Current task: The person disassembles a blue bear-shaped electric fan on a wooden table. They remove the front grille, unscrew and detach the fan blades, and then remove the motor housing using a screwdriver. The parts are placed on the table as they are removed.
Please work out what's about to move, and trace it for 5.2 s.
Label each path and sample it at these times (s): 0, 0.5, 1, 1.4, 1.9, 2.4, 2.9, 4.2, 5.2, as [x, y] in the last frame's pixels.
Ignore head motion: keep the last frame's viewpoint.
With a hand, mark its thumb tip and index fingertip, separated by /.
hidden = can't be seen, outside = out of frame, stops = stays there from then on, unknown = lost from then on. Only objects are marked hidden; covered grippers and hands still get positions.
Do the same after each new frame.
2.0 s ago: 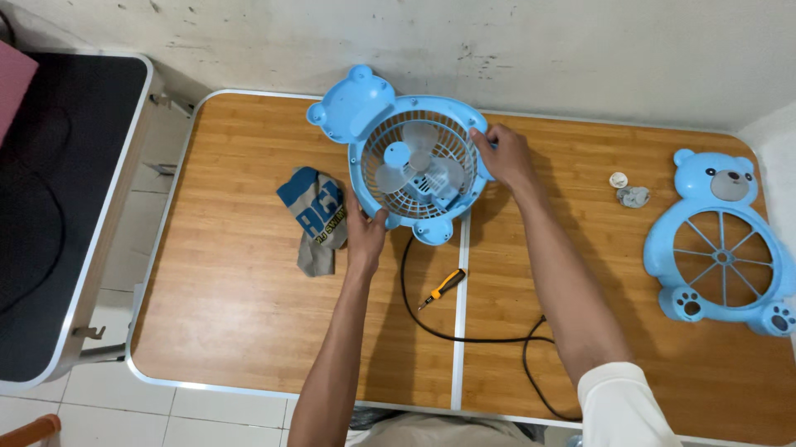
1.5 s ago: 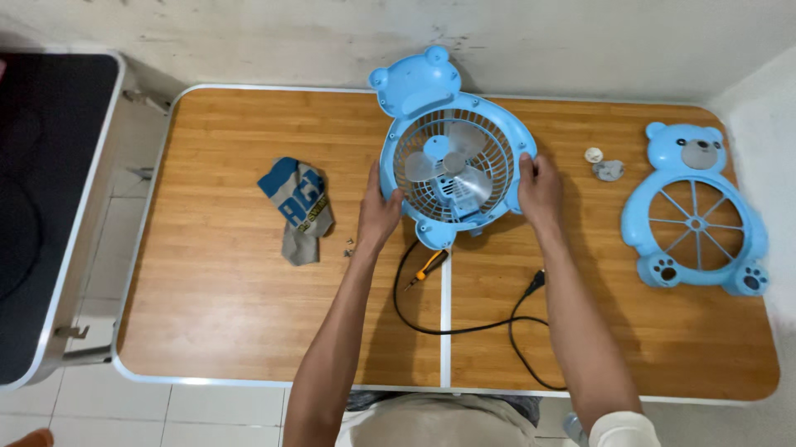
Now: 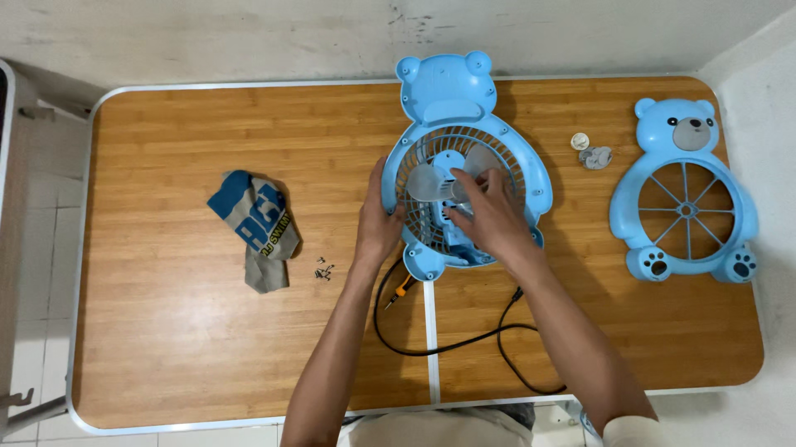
left hand: [399, 207]/[382, 156] [401, 206]/[384, 153] [401, 206]/[388, 153] [396, 209]/[391, 150] [396, 209]/[385, 152] [405, 207]/[385, 158] [397, 211]/[387, 158] [475, 280]/[450, 225] [471, 282]/[448, 236]
right hand: [449, 211]/[457, 171] [447, 203]/[451, 178] [452, 216]/[456, 186] [452, 216]/[454, 188] [453, 219]/[455, 194] [450, 214]/[457, 185] [441, 213]/[457, 196] [450, 207]/[456, 187] [451, 207]/[457, 189]

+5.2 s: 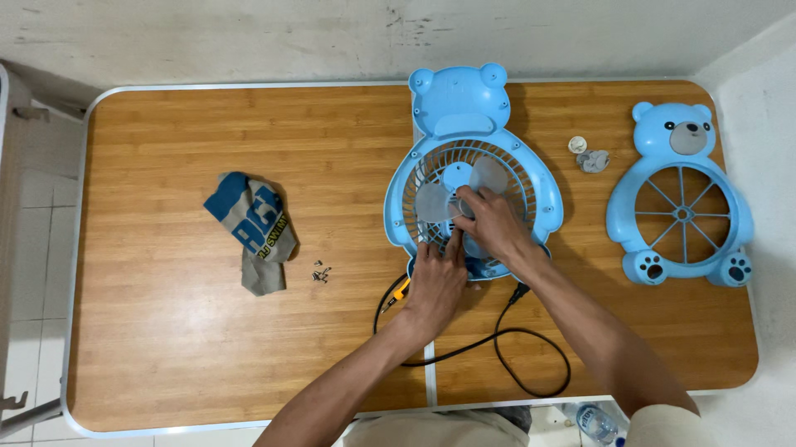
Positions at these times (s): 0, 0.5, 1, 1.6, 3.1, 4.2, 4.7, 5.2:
blue bear-shaped fan body: [469, 185] [467, 187] [471, 188] [469, 191] [482, 196] [468, 187] [471, 189] [470, 194]
translucent three-blade fan propeller: [466, 202] [527, 165] [474, 195] [471, 188] [610, 195] [578, 207] [575, 205] [570, 211]
left hand: [474, 291]/[450, 244] [475, 293]/[458, 235] [489, 299]/[459, 236] [489, 297]/[461, 251] [413, 231]/[417, 197] [400, 223]/[387, 189] [405, 226]/[395, 194] [328, 238]/[325, 220]
right hand: [454, 216]/[459, 198] [504, 181]/[515, 148] [462, 213]/[484, 176] [474, 206]/[490, 191] [613, 221]/[631, 216] [584, 230]/[600, 227] [583, 229]/[591, 227] [586, 244]/[592, 243]

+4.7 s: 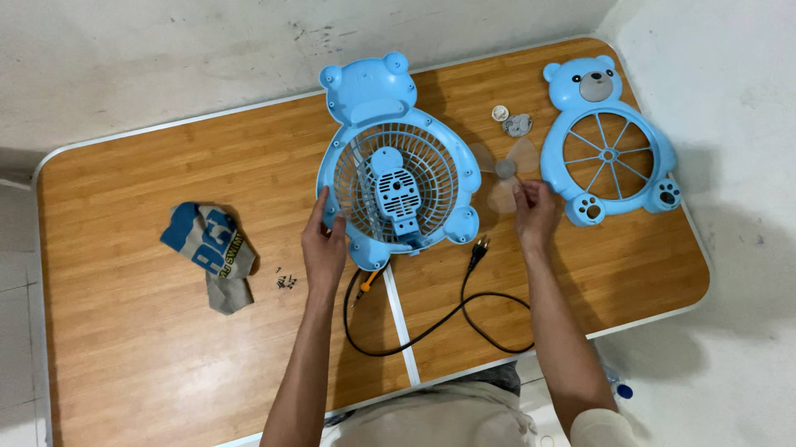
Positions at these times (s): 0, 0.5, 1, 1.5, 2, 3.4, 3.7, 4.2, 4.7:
orange and black screwdriver: [367, 283] [367, 283] [367, 283] [372, 285] [397, 297] [448, 204] [445, 204] [443, 207] [444, 216]
left hand: [341, 216]/[326, 189] [268, 241]/[263, 225] [319, 274]/[314, 267] [373, 286]/[364, 269] [393, 308]/[388, 295] [375, 244]/[377, 230] [372, 237]/[374, 228] [372, 236]/[373, 224] [374, 235]/[372, 231]
right hand: [516, 188]/[524, 184] [515, 199]/[521, 198] [489, 212]/[492, 211] [465, 232]/[467, 228] [465, 232]/[463, 230] [452, 199]/[449, 195] [446, 199]/[447, 190] [441, 204]/[449, 189] [441, 212]/[451, 202]

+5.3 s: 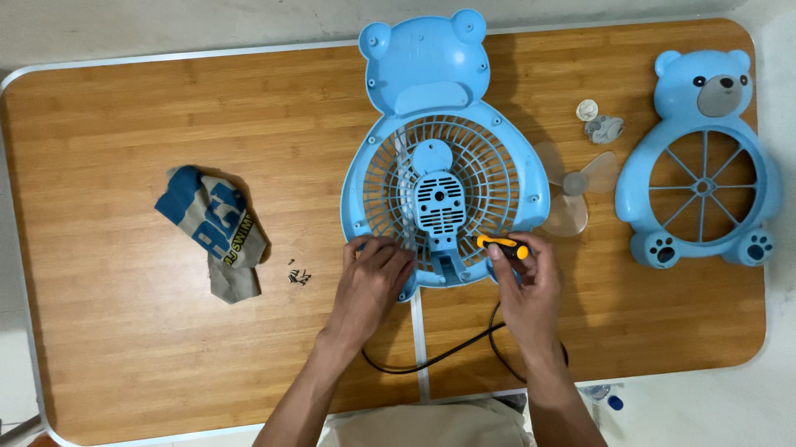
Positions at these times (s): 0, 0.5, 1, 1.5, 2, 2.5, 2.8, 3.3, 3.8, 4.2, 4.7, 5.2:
orange and black screwdriver: [498, 245] [478, 243] [464, 243] [454, 246] [454, 244] [458, 244] [463, 246] [468, 248] [484, 210] [470, 205] stops
left hand: [412, 265]/[410, 256] [413, 264]/[413, 250] [398, 260]/[413, 214] [423, 244]/[426, 173] [435, 246]/[432, 175] [434, 247]/[432, 175] [434, 244]/[433, 175] [431, 242]/[422, 165] [430, 245]/[433, 173] stops
right hand: [494, 253]/[510, 238] [475, 252]/[488, 232] [461, 251]/[469, 231] [454, 258]/[453, 233] [458, 260]/[453, 235] [463, 256]/[462, 232] [470, 256]/[473, 234] [473, 258]/[484, 238] [486, 220]/[503, 200] [473, 215]/[480, 192] [456, 217]/[462, 192] [464, 217]/[468, 198]

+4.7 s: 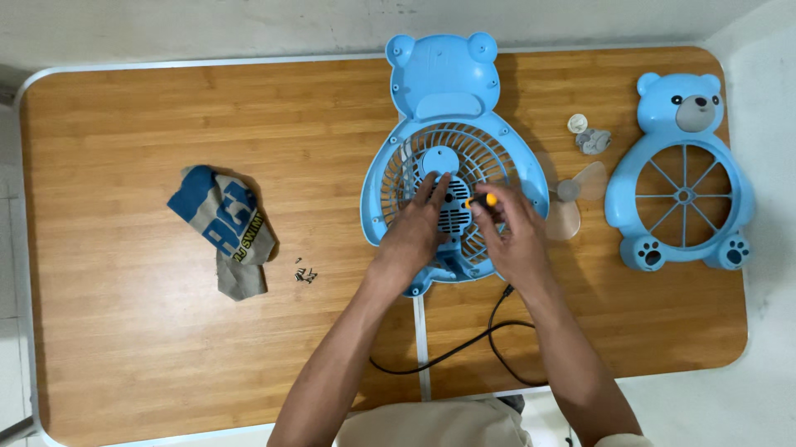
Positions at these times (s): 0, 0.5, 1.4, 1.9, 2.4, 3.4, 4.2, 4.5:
right hand: [471, 209]/[477, 186] [478, 209]/[482, 192] [477, 205]/[477, 185] [478, 208]/[476, 184] [476, 206]/[470, 186] [493, 197]/[485, 181] stops

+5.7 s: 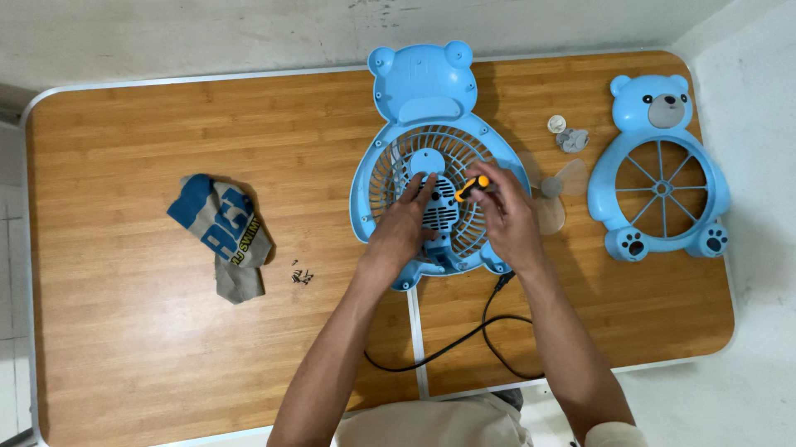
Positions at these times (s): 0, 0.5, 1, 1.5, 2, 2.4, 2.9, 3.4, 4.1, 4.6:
left hand: [433, 240]/[433, 174] [434, 240]/[433, 174] [434, 240]/[433, 173] [434, 240]/[433, 173] [433, 239]/[433, 173] [433, 240]/[433, 173] [432, 239]/[432, 173] [436, 233]/[434, 218] [439, 241]/[437, 228] [437, 239]/[432, 218]
right hand: [473, 194]/[469, 173] [463, 197]/[468, 178] [476, 193]/[481, 175] [473, 190]/[478, 170] [469, 192]/[476, 173] [465, 196]/[472, 181] [471, 194]/[474, 167] [468, 189]/[480, 173] [480, 184]/[487, 163] [463, 194]/[468, 177]

